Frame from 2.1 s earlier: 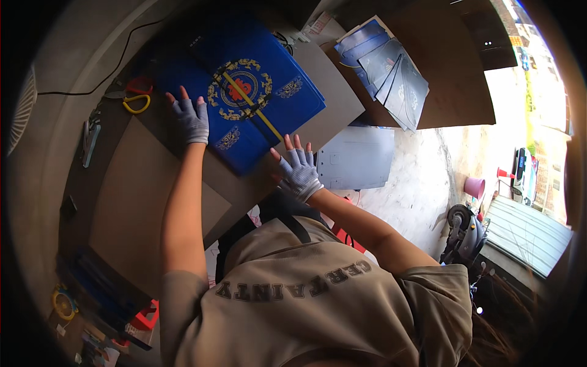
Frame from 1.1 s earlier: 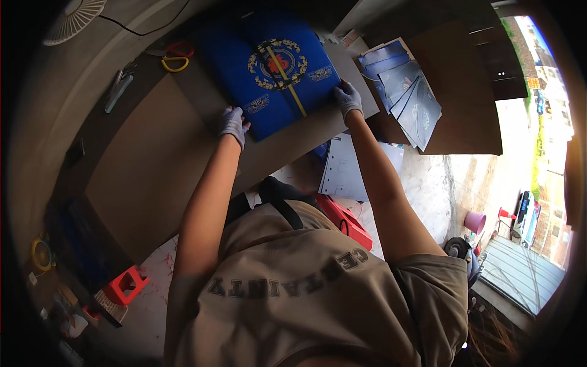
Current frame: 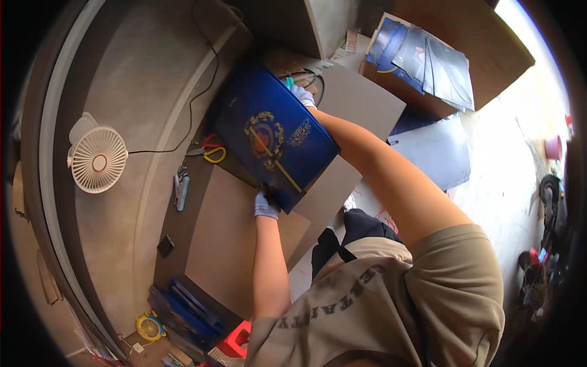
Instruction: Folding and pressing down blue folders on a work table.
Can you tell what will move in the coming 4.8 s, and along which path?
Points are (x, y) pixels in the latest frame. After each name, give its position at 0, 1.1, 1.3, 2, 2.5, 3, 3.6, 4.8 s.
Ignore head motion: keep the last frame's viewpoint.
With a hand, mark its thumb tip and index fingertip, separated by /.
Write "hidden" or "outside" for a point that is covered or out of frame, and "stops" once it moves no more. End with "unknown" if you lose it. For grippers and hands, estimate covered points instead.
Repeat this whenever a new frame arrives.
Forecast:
stack of blue folders: (268, 136) (290, 165) (291, 157) (285, 146) (277, 154) stops
blue folder with brown inside: (234, 239) (234, 239) (234, 239) (234, 239) (234, 239) (235, 247) (240, 239) (246, 234)
teal glue gun: (290, 84) (230, 61) (248, 62) (248, 62) (248, 62) hidden hidden hidden
left hand: (259, 182)/(269, 176) (288, 212)/(286, 211) (290, 203)/(288, 203) (297, 187)/(280, 191) (254, 256)/(255, 253) (240, 299)/(231, 303) (235, 292)/(230, 298) (238, 261)/(221, 256)
right hand: (276, 102)/(284, 91) (254, 57)/(235, 51) (264, 56)/(249, 50) (328, 131)/(321, 110) (305, 200)/(292, 183) (283, 203)/(286, 185) (282, 185)/(281, 180) (285, 175)/(282, 164)

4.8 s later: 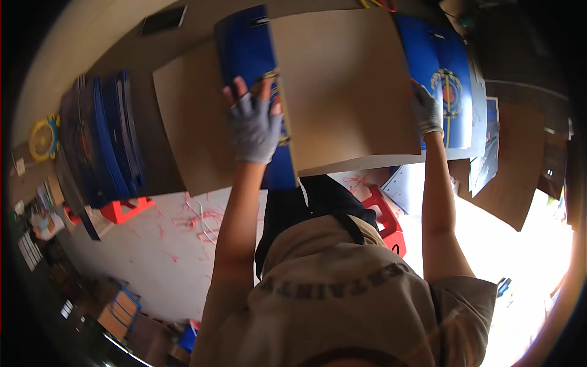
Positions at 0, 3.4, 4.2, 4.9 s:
blue folder with brown inside: (335, 92) (346, 99) (296, 114) (292, 119)
left hand: (275, 105)/(263, 81) (274, 114)/(270, 93) (299, 111)/(288, 102) (289, 111)/(279, 110)
right hand: (406, 94)/(408, 84) (411, 89)/(410, 89) (302, 113)/(297, 85) (298, 117)/(297, 86)

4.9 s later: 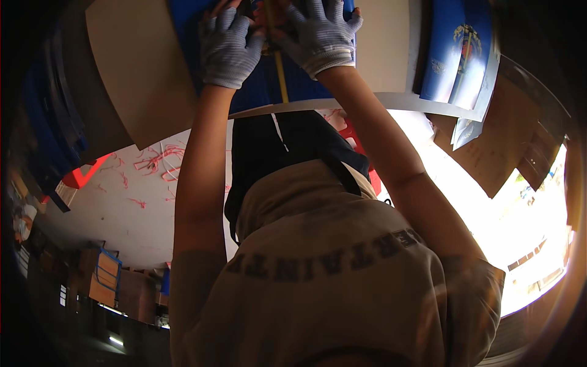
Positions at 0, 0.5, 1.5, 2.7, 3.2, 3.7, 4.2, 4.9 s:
blue folder with brown inside: (273, 37) (275, 33) (272, 33) outside (260, 7) (273, 12) outside (270, 14)
left hand: (267, 27)/(253, 25) (258, 32)/(250, 26) (258, 27)/(265, 8) (276, 35)/(257, 11) (273, 47)/(261, 18) (272, 39)/(261, 12) (277, 43)/(263, 14) (267, 38)/(266, 10)

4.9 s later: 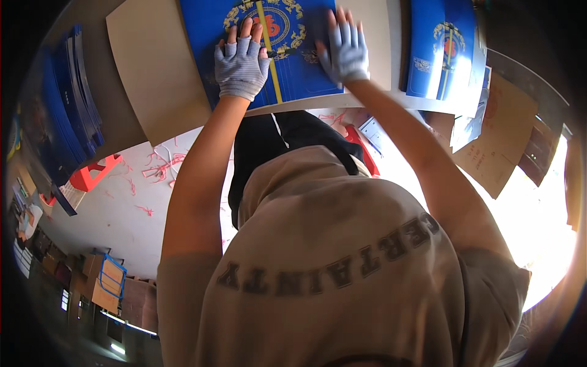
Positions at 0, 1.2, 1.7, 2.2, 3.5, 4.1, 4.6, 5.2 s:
blue folder with brown inside: (261, 28) (421, 28) (442, 32) stops
blue folder with brown inside: (158, 69) (158, 69) (158, 69) (251, 22) (268, 14) (287, 17) (282, 26) (258, 32)
left hand: (262, 49)/(259, 25) (392, 52)/(409, 38) (392, 22)/(409, 5) (173, 79)/(150, 73) (168, 54)/(143, 41) (248, 8)/outside (257, 9)/outside (288, 89)/(272, 62)
right hand: (316, 42)/(332, 11) (434, 84)/(452, 92) (368, 75)/(390, 62) (349, 29)/(373, 23) (380, 7)/outside (395, 9)/outside outside outside

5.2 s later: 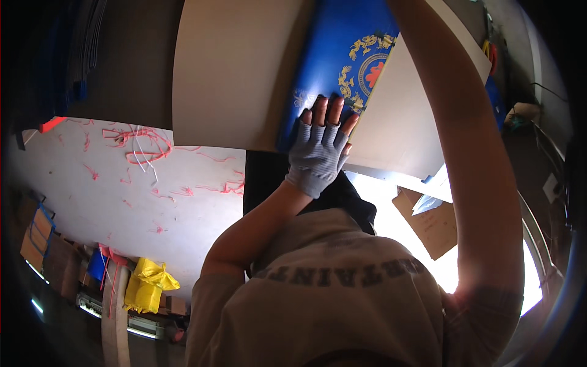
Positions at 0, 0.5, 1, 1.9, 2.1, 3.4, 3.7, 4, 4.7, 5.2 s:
blue folder with brown inside: (381, 87) (407, 74) (415, 66) (424, 55) (415, 72) (437, 125) (427, 123) (417, 122) (431, 98) (429, 83)
left hand: (350, 145)/(353, 111) (324, 120)/(298, 71) (355, 54)/(345, 53) (335, 9)/(330, 3) (331, 0)/outside (362, 145)/(361, 137) (351, 137)/(342, 130) (328, 112)/(311, 101) (388, 83)/(375, 46) (386, 84)/(370, 45)
right hand: outside outside outside outside (399, 34)/(395, 34) (411, 34)/(413, 18) (409, 31)/(409, 18) (414, 29)/(417, 20) (404, 33)/(415, 23) outside

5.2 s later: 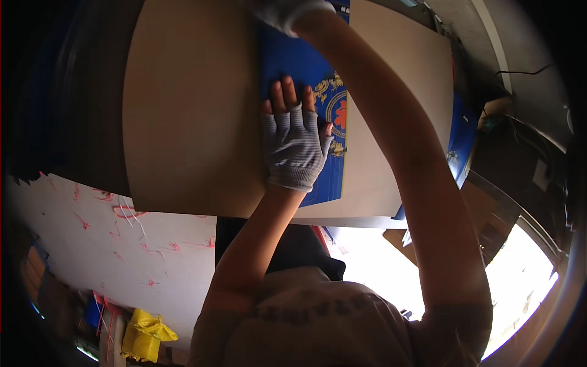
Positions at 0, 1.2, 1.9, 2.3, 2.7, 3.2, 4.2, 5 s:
blue folder with brown inside: (349, 115) (339, 134) (343, 118) (339, 124) (318, 121) (313, 120) (311, 109) (305, 110)
left hand: (328, 123)/(303, 87) (331, 217)/(338, 195) (315, 163)/(321, 140) (304, 115)/(305, 83) (302, 122)/(293, 107) (314, 121)/(307, 96) (308, 121)/(311, 91) (317, 132)/(309, 100)
right hand: outside (195, 46)/(185, 9) (401, 140)/(417, 125) (436, 133)/(436, 122) (314, 158)/(321, 128) (304, 154)/(310, 127) (307, 151)/(322, 120) (352, 29)/(369, 7)

